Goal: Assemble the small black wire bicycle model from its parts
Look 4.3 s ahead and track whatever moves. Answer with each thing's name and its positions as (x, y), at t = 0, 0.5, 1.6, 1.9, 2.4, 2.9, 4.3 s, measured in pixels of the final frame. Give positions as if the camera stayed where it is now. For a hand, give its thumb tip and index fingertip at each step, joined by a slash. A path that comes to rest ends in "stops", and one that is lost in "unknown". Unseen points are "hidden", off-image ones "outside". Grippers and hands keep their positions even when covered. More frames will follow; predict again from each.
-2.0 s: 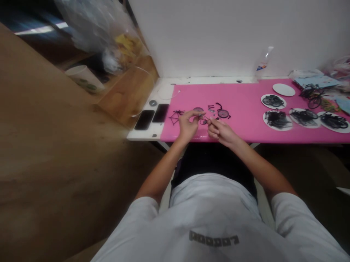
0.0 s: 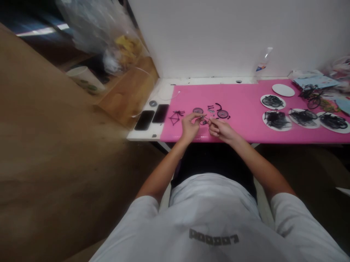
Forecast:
right hand: (208, 115)/(209, 125) (207, 119)/(206, 122) (207, 120)/(206, 120) (206, 123)/(209, 124) (209, 117)/(207, 127) (206, 122)/(207, 122) (207, 121)/(208, 123)

